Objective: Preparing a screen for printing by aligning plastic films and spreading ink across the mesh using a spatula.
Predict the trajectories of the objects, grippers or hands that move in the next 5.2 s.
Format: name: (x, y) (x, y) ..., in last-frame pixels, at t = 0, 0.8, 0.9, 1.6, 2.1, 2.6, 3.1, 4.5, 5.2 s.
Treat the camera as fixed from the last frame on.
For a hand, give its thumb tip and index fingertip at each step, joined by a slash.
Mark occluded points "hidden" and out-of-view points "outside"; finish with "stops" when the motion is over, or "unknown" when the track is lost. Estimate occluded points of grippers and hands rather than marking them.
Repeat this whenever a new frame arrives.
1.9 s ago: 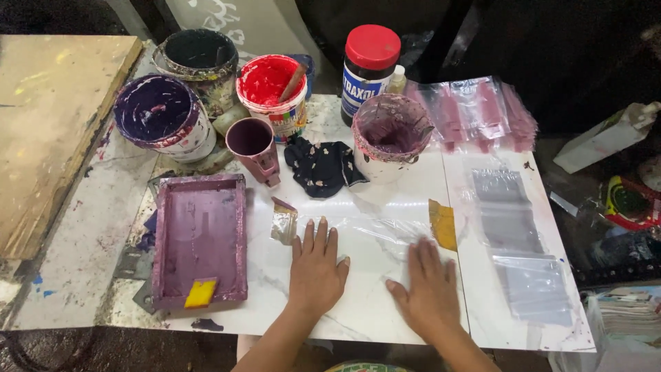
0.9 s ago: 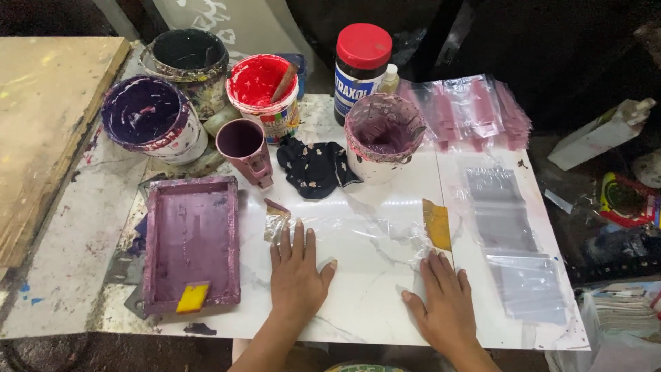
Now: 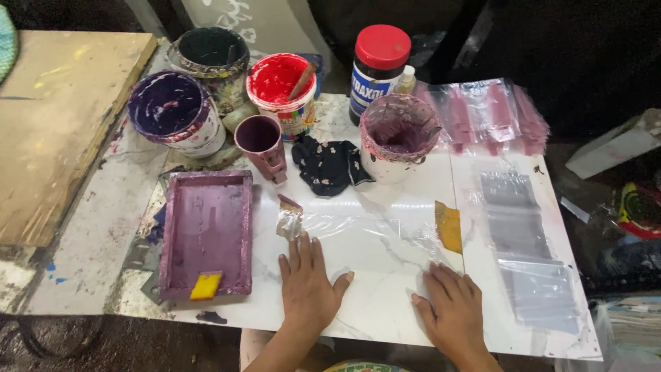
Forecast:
left hand: (349, 272)/(314, 240) (355, 278)/(331, 241) (354, 277)/(327, 240) (347, 270)/(313, 241) (338, 252)/(309, 222) (350, 272)/(323, 237) (367, 249)/(344, 215) (360, 248)/(345, 220) (450, 248)/(449, 205)
right hand: (417, 297)/(424, 276) (417, 295)/(428, 268) (416, 294)/(430, 269) (417, 296)/(428, 270) (416, 296)/(427, 270) (417, 295)/(427, 270) (372, 267)/(393, 227) (414, 236)/(412, 198) (459, 229)/(453, 194)

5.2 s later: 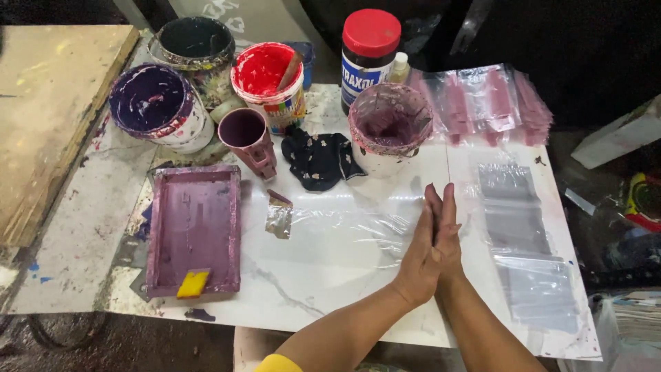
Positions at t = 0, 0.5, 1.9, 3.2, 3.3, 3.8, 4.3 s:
left hand: (439, 246)/(442, 199) (400, 240)/(382, 203) (342, 250)/(317, 215) (386, 293)/(374, 248) (386, 283)/(373, 247) (359, 257)/(346, 225) (380, 264)/(369, 229)
right hand: (452, 224)/(448, 187) (440, 223)/(439, 182) (366, 262)/(389, 220) (395, 284)/(410, 246) (387, 274)/(399, 239) (380, 296)/(382, 258) (396, 257)/(416, 226)

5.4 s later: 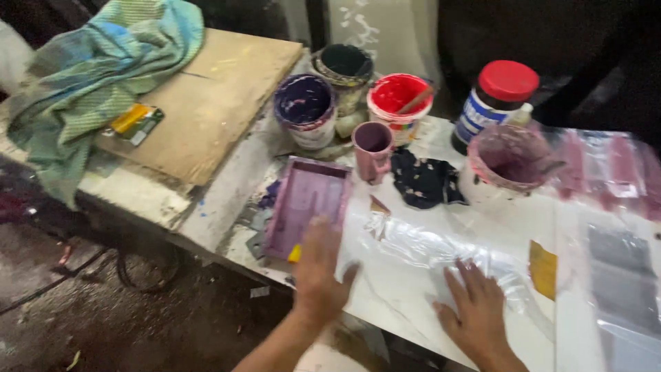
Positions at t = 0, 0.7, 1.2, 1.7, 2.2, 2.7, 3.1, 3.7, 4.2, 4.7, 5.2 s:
purple screen printing frame with yellow squeegee: (309, 211) (316, 215) (316, 231) (442, 286) (497, 296) (492, 269) (494, 277) (479, 288) (498, 289) (499, 286) (493, 284)
left hand: (359, 259)/(337, 224) (275, 226)/(278, 220) (272, 251)/(275, 240) (396, 300)/(401, 283) (453, 300)/(454, 286) (450, 276)/(453, 262) (453, 282)/(453, 271) (433, 299)/(437, 285) (451, 295)/(453, 281) (453, 294)/(455, 277) (450, 291)/(453, 276)
right hand: (439, 305)/(447, 270) (336, 251)/(340, 235) (351, 263)/(348, 247) (488, 340)/(482, 316) (553, 353)/(543, 328) (543, 317)/(535, 294) (549, 332)/(544, 304) (538, 351)/(531, 317) (553, 346)/(546, 318) (556, 341)/(550, 315) (539, 341)/(541, 312)

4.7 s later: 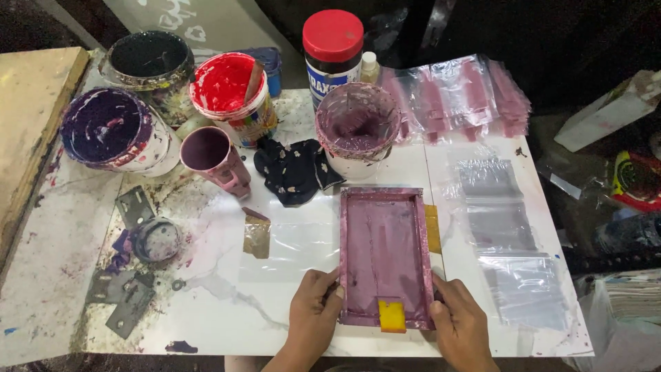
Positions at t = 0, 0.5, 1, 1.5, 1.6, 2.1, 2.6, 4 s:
purple screen printing frame with yellow squeegee: (385, 257) (380, 257) (418, 264) (422, 266) (422, 265) (420, 263) (413, 260) (408, 268)
left hand: (340, 290)/(341, 268) (336, 289)/(338, 268) (372, 291)/(377, 269) (376, 296)/(377, 275) (376, 295)/(378, 273) (375, 293)/(380, 272) (368, 292)/(373, 272) (364, 304)/(363, 279)
right hand: (437, 300)/(431, 271) (423, 305)/(425, 268) (473, 308)/(468, 278) (476, 313)/(472, 283) (476, 311)/(472, 281) (474, 306)/(469, 279) (467, 304)/(461, 276) (467, 314)/(459, 285)

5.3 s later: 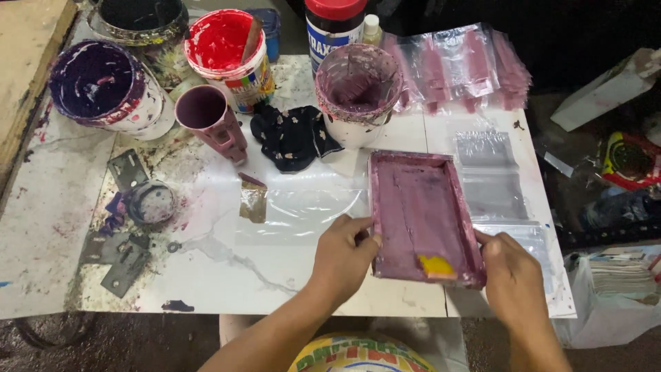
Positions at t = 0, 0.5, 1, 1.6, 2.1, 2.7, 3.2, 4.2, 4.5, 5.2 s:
purple screen printing frame with yellow squeegee: (423, 217) (410, 224) (413, 238) (414, 232) (403, 233) (401, 230) (398, 225) (393, 222) stops
left hand: (376, 233)/(375, 219) (362, 250)/(362, 230) (367, 270)/(368, 246) (369, 265)/(372, 244) (359, 267)/(361, 242) (357, 264)/(359, 241) (354, 259)/(355, 235) (351, 256)/(352, 235) stops
right hand: (493, 240)/(467, 244) (473, 263)/(462, 238) (470, 285)/(463, 257) (472, 279)/(464, 252) (458, 279)/(453, 252) (455, 275)/(450, 249) (449, 270)/(446, 243) (442, 266)/(441, 238) stops

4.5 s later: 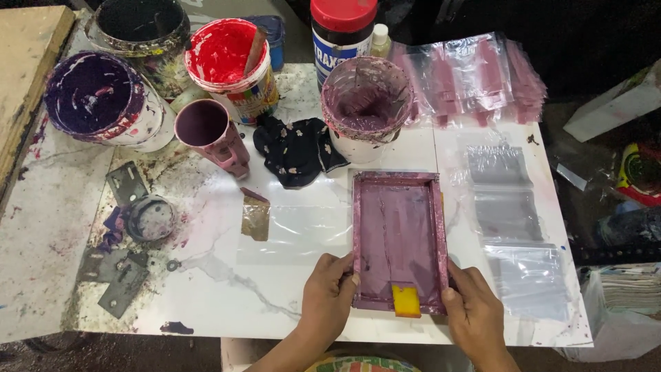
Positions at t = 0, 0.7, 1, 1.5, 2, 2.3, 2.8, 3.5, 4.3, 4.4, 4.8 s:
white bucket of mauve ink with spatula: (366, 109) (366, 109) (366, 109) (366, 109) (366, 109) (366, 109) (366, 109) (378, 108) outside outside outside
left hand: (353, 278)/(353, 253) (353, 277)/(356, 255) (354, 277)/(358, 256) (355, 276)/(356, 251) (355, 272)/(360, 249) (363, 268)/(363, 257) (339, 229)/(330, 200) (328, 125)/(336, 110) (241, 333)/(298, 303) (236, 349)/(299, 314) outside/(314, 329)
right hand: (450, 287)/(447, 257) (448, 285)/(446, 258) (448, 282)/(446, 258) (447, 280)/(447, 250) (432, 269)/(439, 250) (427, 259)/(439, 260) (453, 242)/(450, 220) (450, 101)/(414, 87) outside/(396, 355) outside/(393, 356) outside/(411, 350)

